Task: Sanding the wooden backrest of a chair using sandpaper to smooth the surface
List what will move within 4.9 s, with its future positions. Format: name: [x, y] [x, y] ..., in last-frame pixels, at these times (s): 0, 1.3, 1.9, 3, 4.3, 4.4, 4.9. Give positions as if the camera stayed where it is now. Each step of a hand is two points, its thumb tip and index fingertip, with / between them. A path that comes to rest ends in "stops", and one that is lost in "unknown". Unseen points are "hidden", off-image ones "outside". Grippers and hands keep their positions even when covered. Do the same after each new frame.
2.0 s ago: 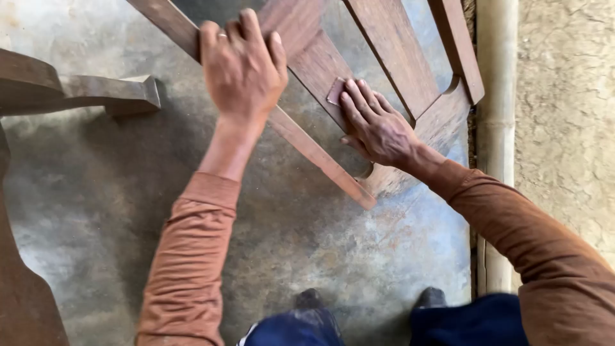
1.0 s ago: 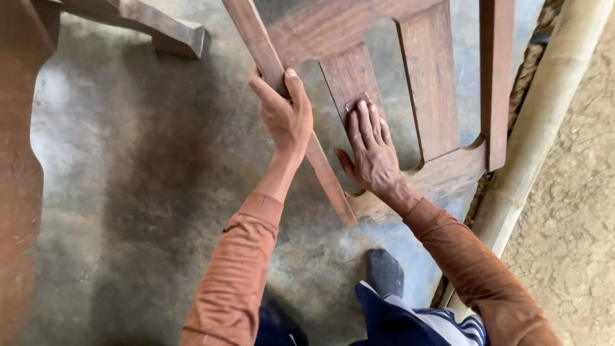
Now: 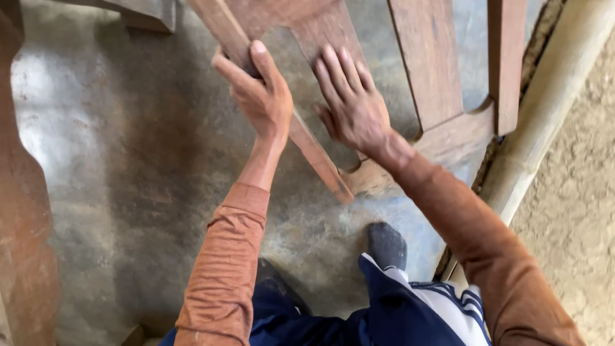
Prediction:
small reddish-brown sandpaper piece: hidden [333, 34] hidden hidden hidden [344, 117] hidden
left hand: [258, 48]/[232, 43] [260, 51]/[231, 46] [263, 55]/[233, 45] [264, 53]/[230, 42] [260, 66]/[257, 87] [257, 68]/[256, 87] [259, 61]/[221, 46]
right hand: [315, 105]/[319, 61] [307, 92]/[323, 39] [332, 144]/[349, 100] [316, 106]/[314, 63] [311, 120]/[317, 82] [330, 150]/[338, 120] [317, 123]/[333, 82]

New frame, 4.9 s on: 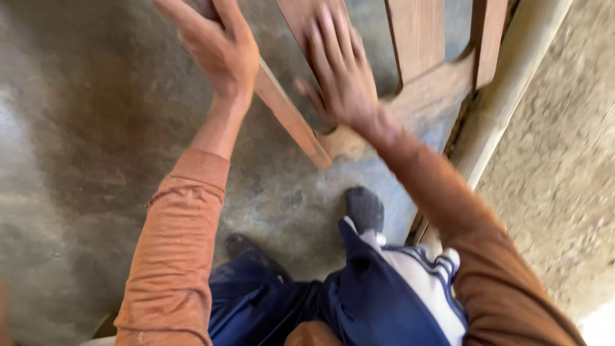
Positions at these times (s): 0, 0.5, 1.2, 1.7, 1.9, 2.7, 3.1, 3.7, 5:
small reddish-brown sandpaper piece: hidden hidden hidden hidden hidden outside [323, 42] [359, 104] [342, 91]
right hand: [294, 79]/[311, 26] [278, 28]/outside [301, 90]/[330, 33] [280, 53]/outside [281, 66]/outside [274, 52]/outside [290, 51]/outside [338, 142]/[356, 105] [325, 134]/[337, 97]

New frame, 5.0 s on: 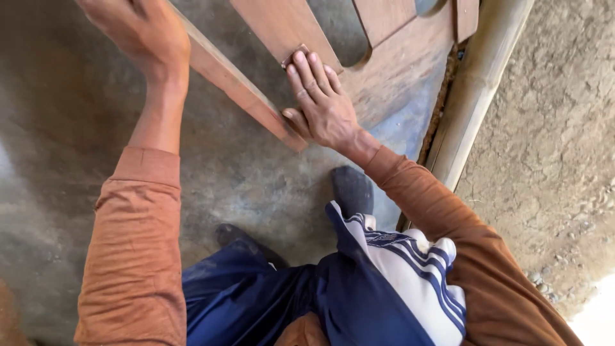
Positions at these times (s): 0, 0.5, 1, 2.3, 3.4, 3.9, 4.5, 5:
small reddish-brown sandpaper piece: [297, 58] [299, 65] [267, 41] [283, 43] outside outside outside outside
right hand: [285, 109]/[292, 65] [284, 108]/[285, 61] [263, 93]/[261, 44] [289, 86]/[278, 51] [385, 30]/outside [345, 7]/outside [358, 3]/outside outside

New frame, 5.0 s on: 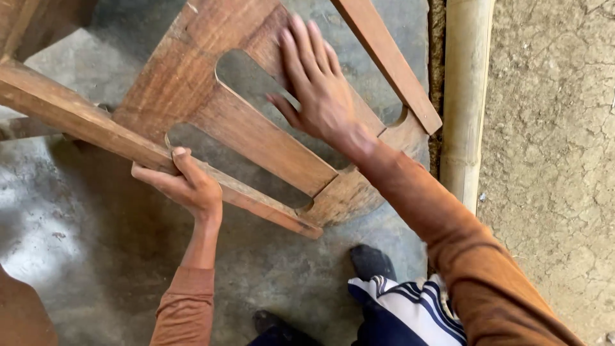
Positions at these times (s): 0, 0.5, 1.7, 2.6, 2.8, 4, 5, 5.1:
small reddish-brown sandpaper piece: [288, 37] hidden hidden [326, 114] hidden hidden hidden [299, 68]
right hand: [271, 103]/[289, 46] [283, 112]/[294, 57] [287, 134]/[284, 85] [314, 155]/[316, 111] [273, 127]/[270, 74] [297, 134]/[305, 91] [265, 100]/[284, 48] [272, 115]/[294, 62]

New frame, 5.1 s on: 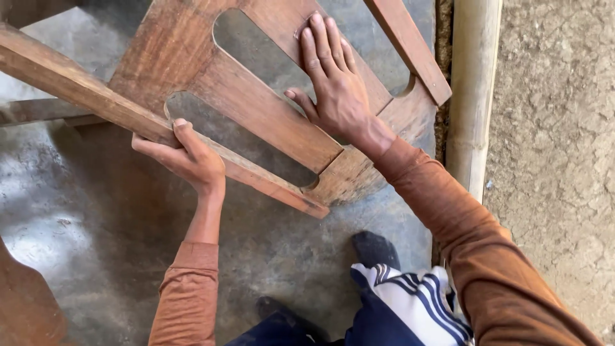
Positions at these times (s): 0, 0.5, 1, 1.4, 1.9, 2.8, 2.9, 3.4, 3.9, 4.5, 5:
small reddish-brown sandpaper piece: [307, 31] hidden hidden hidden outside [346, 36] [334, 35] outside outside outside outside
left hand: [178, 123]/[145, 117] [178, 122]/[148, 119] [182, 122]/[152, 117] [180, 124]/[152, 118] [193, 116]/[153, 118] outside outside outside outside outside outside
right hand: [280, 83]/[302, 24] [265, 69]/[282, 16] [271, 56]/[286, 7] [271, 72]/[289, 17] [276, 45]/outside [330, 74]/[346, 32] [327, 59]/[341, 25] outside [234, 10]/outside [239, 16]/outside outside

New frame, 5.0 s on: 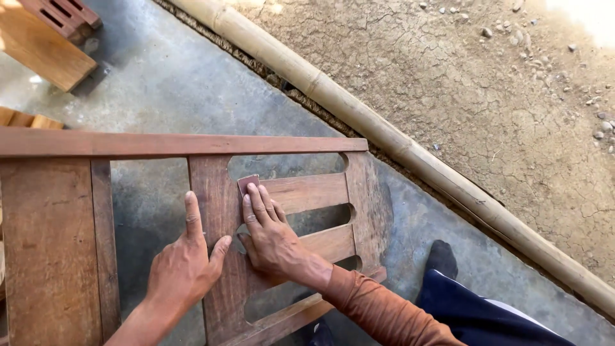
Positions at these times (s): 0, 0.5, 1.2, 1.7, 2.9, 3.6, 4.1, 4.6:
small reddish-brown sandpaper piece: [249, 187] [253, 185] [241, 191] [239, 171] [243, 179] [243, 210] [246, 195] [246, 178]
right hand: [244, 236]/[247, 197] [248, 227]/[248, 191] [234, 235]/[238, 199] [233, 224]/[238, 188] [235, 228]/[236, 194] [238, 246]/[240, 211] [238, 230]/[241, 195] [236, 226]/[242, 189]

